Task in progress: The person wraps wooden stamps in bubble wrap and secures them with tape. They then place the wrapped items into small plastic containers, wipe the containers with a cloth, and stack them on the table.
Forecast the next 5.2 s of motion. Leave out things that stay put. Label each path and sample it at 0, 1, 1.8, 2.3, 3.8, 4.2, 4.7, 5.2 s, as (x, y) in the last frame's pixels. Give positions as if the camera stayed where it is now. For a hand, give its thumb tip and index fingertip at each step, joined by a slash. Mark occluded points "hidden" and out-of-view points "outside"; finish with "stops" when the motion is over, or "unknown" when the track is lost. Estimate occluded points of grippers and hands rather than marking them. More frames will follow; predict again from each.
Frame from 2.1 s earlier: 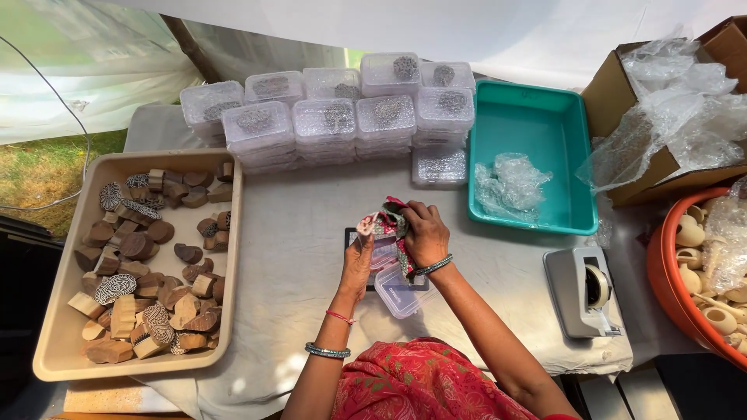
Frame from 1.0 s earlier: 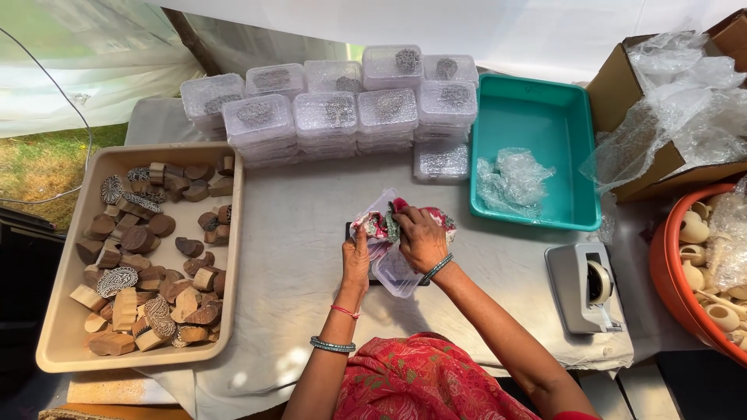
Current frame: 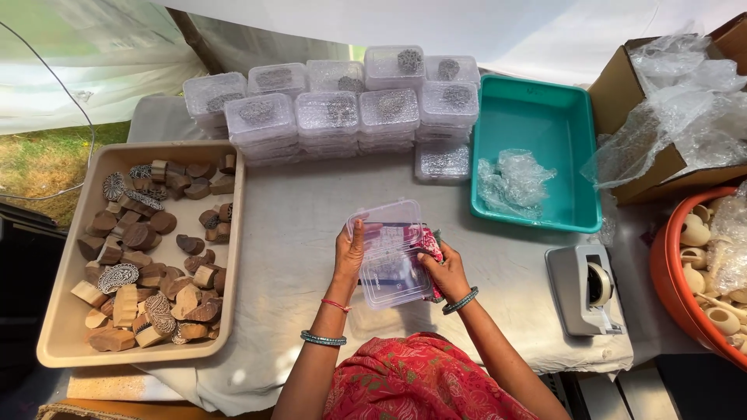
red floral cloth: (428, 251) (405, 228) (382, 236) (395, 255) (444, 276) (447, 248) (414, 262) (414, 261)
clear hinged plastic container: (391, 253) (391, 245) (383, 272) (387, 286) (407, 258) (390, 263) (386, 236) (382, 218)
left hand: (355, 222)/(365, 220) (392, 273)/(390, 233) (401, 272)/(407, 259) (394, 279)/(400, 263) (372, 259)/(362, 255) (367, 253)/(379, 252) (364, 236)/(376, 237) (367, 224)/(379, 223)
right hand: (421, 255)/(421, 246) (414, 228)/(410, 209) (405, 254)/(394, 242) (404, 265)/(393, 260) (437, 238)/(434, 237) (450, 211)/(439, 211) (418, 235)/(418, 222) (412, 249)/(414, 233)

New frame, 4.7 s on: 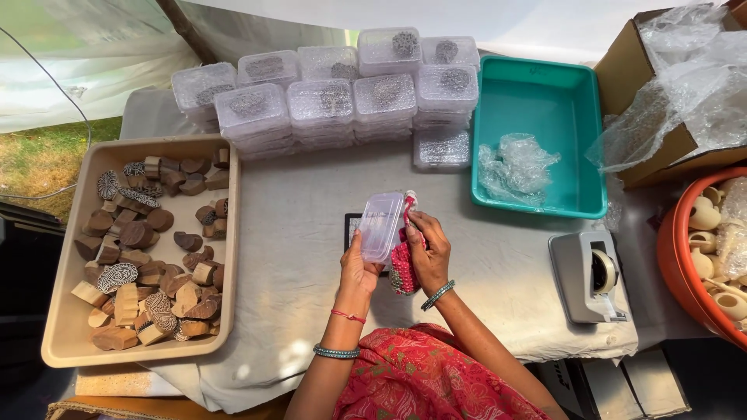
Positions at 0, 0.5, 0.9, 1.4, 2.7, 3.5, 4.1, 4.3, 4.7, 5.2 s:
red floral cloth: (404, 257) (404, 256) (394, 235) (394, 207) (434, 278) (515, 252) stops
clear hinged plastic container: (381, 228) (375, 209) (374, 207) (380, 236) (399, 280) (376, 248) (385, 235) (382, 235) (378, 234) (385, 234)
left hand: (358, 229)/(370, 229) (361, 216)/(373, 214) (369, 217)/(386, 220) (371, 236)/(386, 229) (389, 245)/(363, 220) (359, 233)/(345, 228) (357, 245)/(352, 234) (361, 246)/(356, 235) (366, 257)/(355, 238) (382, 268)/(367, 236)
right hand: (410, 226)/(410, 213) (405, 241)/(407, 224) (390, 260)/(384, 242) (400, 231)/(400, 203) (404, 238)/(390, 236) (462, 246)/(471, 222) (414, 240)/(421, 230) (413, 247)/(416, 231) (399, 263)/(397, 216) (417, 196)/(423, 211)

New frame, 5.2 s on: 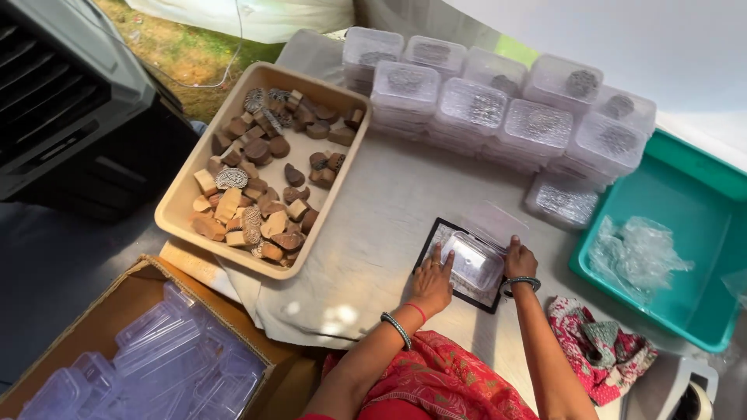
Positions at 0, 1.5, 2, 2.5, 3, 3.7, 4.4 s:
red floral cloth: (598, 348) (598, 348) (598, 348) (598, 348) (598, 348) (591, 335) (538, 286)
clear hinged plastic container: (475, 257) (467, 229) (467, 229) (467, 237) (472, 242) (491, 243) (491, 243)
round carved wooden stamp: (257, 150) hidden hidden (278, 149) (355, 197) (465, 287) hidden
left hand: (450, 286)/(450, 250) (298, 156)/(289, 132) (306, 157)/(301, 144) (292, 148)/(286, 146) (338, 184)/(365, 183) (456, 257)/(482, 282) (497, 269)/(515, 284)
right hand: (513, 236)/(509, 253) (491, 258)/(516, 243) (494, 259)/(518, 241) (492, 261)/(516, 244) (491, 261)/(509, 245) (575, 346)/(596, 330) (515, 307)/(522, 291)

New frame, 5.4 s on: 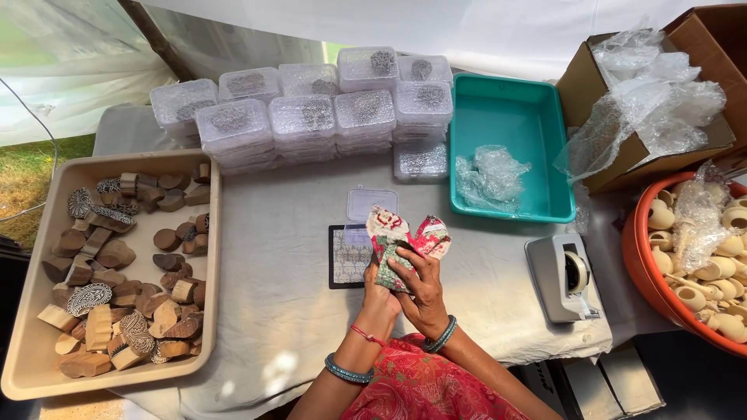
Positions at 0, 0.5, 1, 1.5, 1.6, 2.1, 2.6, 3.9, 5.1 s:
red floral cloth: (403, 243) (411, 242) (426, 267) (415, 262) (414, 261) (420, 256) (426, 261) (420, 287) (480, 244)
round carved wooden stamp: hidden hidden (414, 270) (400, 271) (399, 271) (392, 269) (396, 260) (402, 275) (411, 234)
left hand: (379, 248)/(394, 246) (393, 252)/(399, 248) (406, 259)/(417, 262) (405, 267)/(410, 260) (405, 266)/(409, 255) (371, 253)/(401, 262) (398, 269)/(387, 245) (414, 295)/(399, 251) (375, 253)/(358, 218)
right hand: (404, 281)/(396, 257) (404, 275)/(409, 248) (422, 253)/(424, 240) (415, 280)/(410, 251) (416, 280)/(409, 253) (412, 272)/(408, 254) (422, 275)/(417, 257) (423, 257)/(407, 255) (404, 244)/(421, 220)

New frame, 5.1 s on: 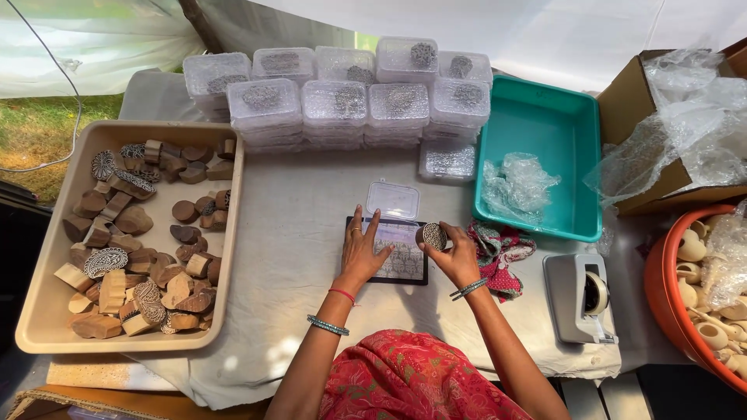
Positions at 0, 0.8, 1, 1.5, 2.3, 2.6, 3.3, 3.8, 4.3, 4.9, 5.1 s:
clear hinged plastic container: (391, 228) (384, 230) (383, 228) (384, 225) (386, 223) (387, 223) (389, 220) (389, 222) (387, 230) (411, 229) (411, 229)
round carved wooden stamp: (432, 237) (392, 237) (390, 235) (389, 228) stops
left hand: (390, 251)/(377, 213) (376, 257)/(368, 250) (375, 257)/(367, 250) (374, 253)/(365, 246) (375, 243)/(365, 217) (374, 247)/(368, 221) (377, 247)/(372, 216) (369, 246)/(371, 219) (378, 255)/(361, 221) (399, 266)/(392, 230) (402, 269)/(395, 232)
right hand: (422, 246)/(441, 222) (388, 248)/(394, 221) (383, 247)/(393, 219) (413, 189)/(419, 174) (409, 240)/(407, 223) (406, 242)/(412, 207) (407, 247)/(403, 204) (403, 250)/(405, 209) (398, 242)/(415, 217) (449, 229)/(457, 209) (509, 201)/(515, 181)

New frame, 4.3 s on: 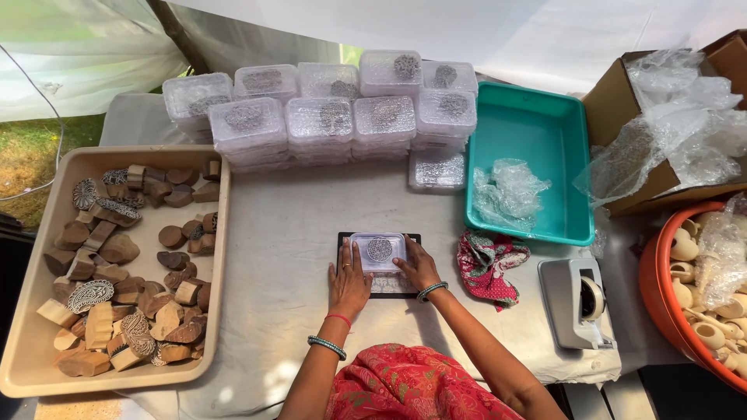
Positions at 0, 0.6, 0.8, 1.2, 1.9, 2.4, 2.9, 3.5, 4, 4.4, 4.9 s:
bubble wrap piece: (496, 198) (496, 198) (496, 198) (514, 186) (501, 206) (447, 204) (382, 243) (376, 268) (375, 275) (385, 263) (385, 260)
bubble wrap piece: (517, 188) (517, 188) (517, 188) (545, 152) (532, 211) (504, 224) (535, 180) (532, 190) stops
left hand: (371, 274)/(353, 242) (394, 285)/(384, 249) (396, 288)/(387, 250) (394, 289)/(385, 250) (405, 273)/(387, 250) (435, 213)/(436, 211) (369, 241)/(390, 242) (349, 258)/(369, 258) (361, 266)/(371, 260) (382, 260)/(362, 231) (335, 248)/(340, 235)
right hand: (392, 260)/(407, 234) (441, 244)/(448, 224) (499, 212)/(504, 192) (547, 168)/(558, 161) (547, 214)/(551, 204) (535, 239)/(528, 224) (530, 204)/(536, 192) (415, 235)/(411, 236) (395, 250)/(396, 236) (387, 250)/(383, 240) (419, 227)/(416, 226)

